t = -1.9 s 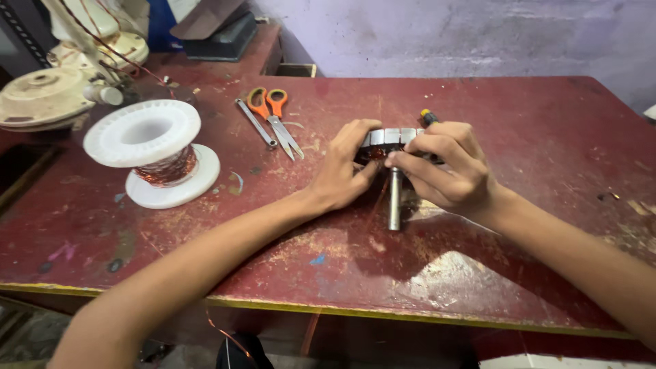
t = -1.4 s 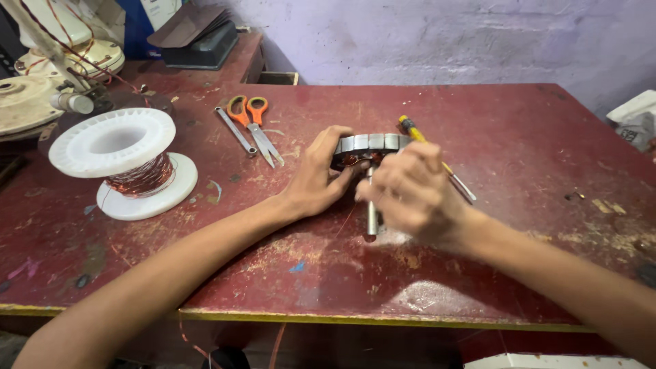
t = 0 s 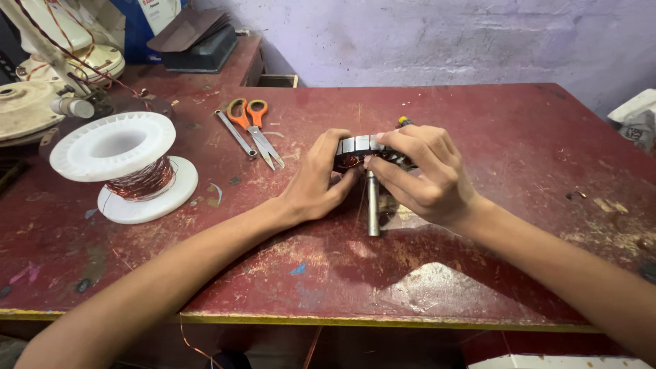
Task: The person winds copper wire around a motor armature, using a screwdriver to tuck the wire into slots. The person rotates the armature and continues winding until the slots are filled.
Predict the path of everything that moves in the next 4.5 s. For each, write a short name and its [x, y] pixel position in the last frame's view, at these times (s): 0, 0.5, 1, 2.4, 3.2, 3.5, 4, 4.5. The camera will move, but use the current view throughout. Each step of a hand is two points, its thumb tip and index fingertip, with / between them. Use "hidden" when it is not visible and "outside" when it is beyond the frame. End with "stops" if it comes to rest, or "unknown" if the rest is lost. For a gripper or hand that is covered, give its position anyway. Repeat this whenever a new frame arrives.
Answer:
thin copper wire strand: [362, 200] [368, 210] [355, 223] [350, 213] stops
right hand: [373, 172]/[372, 161] [387, 171]/[380, 172] [343, 264]/[346, 271] [384, 158]/[392, 141] [384, 160]/[390, 144] [385, 159]/[390, 144] [383, 159]/[388, 143] [384, 159]/[392, 139]

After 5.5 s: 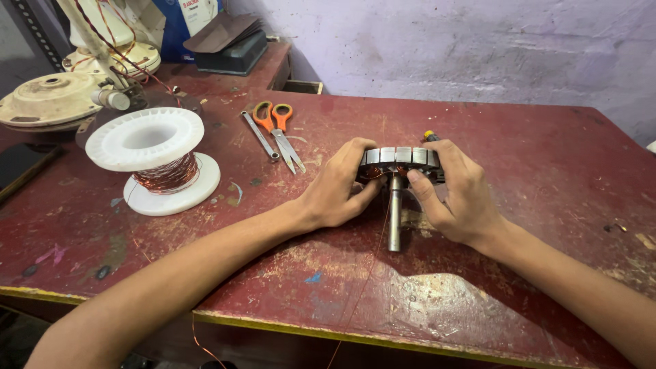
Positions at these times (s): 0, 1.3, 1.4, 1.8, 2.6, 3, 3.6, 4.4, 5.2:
thin copper wire strand: [383, 228] [383, 228] [383, 228] [381, 226] [379, 224] [380, 213] [392, 208] [387, 218] [402, 121]
left hand: [374, 180]/[374, 147] [377, 183]/[377, 145] [376, 184]/[378, 145] [374, 184]/[376, 146] [377, 184]/[378, 150] [377, 185]/[376, 147] [376, 189]/[377, 145] [384, 191]/[381, 141] [404, 193]/[387, 146]
right hand: [413, 174]/[420, 155] [398, 186]/[425, 148] [396, 184]/[422, 141] [391, 178]/[395, 159] [403, 173]/[405, 173] [395, 182]/[399, 178] [411, 157]/[409, 161] [413, 164]/[410, 172] [413, 100]/[412, 99]

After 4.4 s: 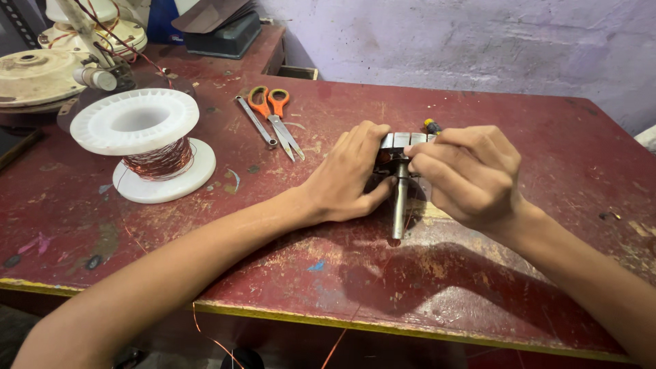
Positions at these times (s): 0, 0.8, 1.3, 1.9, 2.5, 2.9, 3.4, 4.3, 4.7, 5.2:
thin copper wire strand: [409, 205] [414, 108] [421, 106] [420, 116] [412, 119] [417, 90] [418, 118] [419, 119] [435, 118] [444, 122]
left hand: [390, 179]/[388, 129] [410, 181]/[394, 133] [397, 176]/[391, 137] [391, 178]/[392, 135] [388, 175]/[391, 138] [387, 174]/[391, 141] [385, 174]/[391, 139] [381, 177]/[389, 141] stops
right hand: [422, 152]/[419, 160] [420, 86]/[419, 86] [435, 69]/[427, 83] [429, 135]/[421, 136] [409, 110]/[409, 115] [429, 73]/[425, 75] [422, 125]/[395, 140] [447, 155]/[426, 144] [443, 156]/[429, 142] [443, 154]/[436, 140]

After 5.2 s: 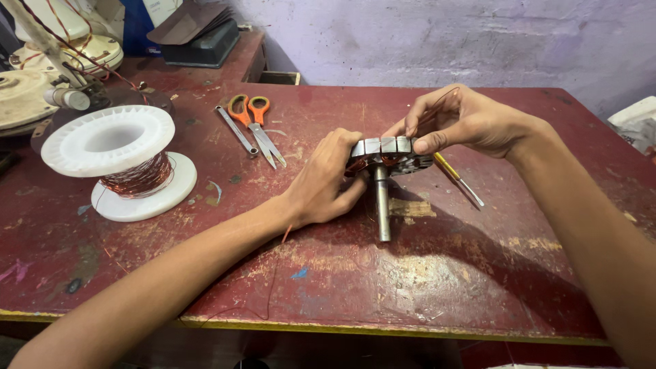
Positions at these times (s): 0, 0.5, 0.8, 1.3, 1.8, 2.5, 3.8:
thin copper wire strand: [420, 118] [426, 120] [413, 132] [377, 196] [359, 216] [373, 210] [367, 209]
left hand: [360, 177]/[363, 142] [360, 175]/[362, 141] [379, 172]/[361, 139] [374, 167]/[360, 137] [367, 166]/[357, 138] stops
right hand: [421, 151]/[414, 137] [424, 150]/[417, 136] [421, 155]/[416, 145] [399, 196]/[379, 189] [364, 273]/[352, 276] [405, 167]/[393, 165] [385, 262]/[348, 239]

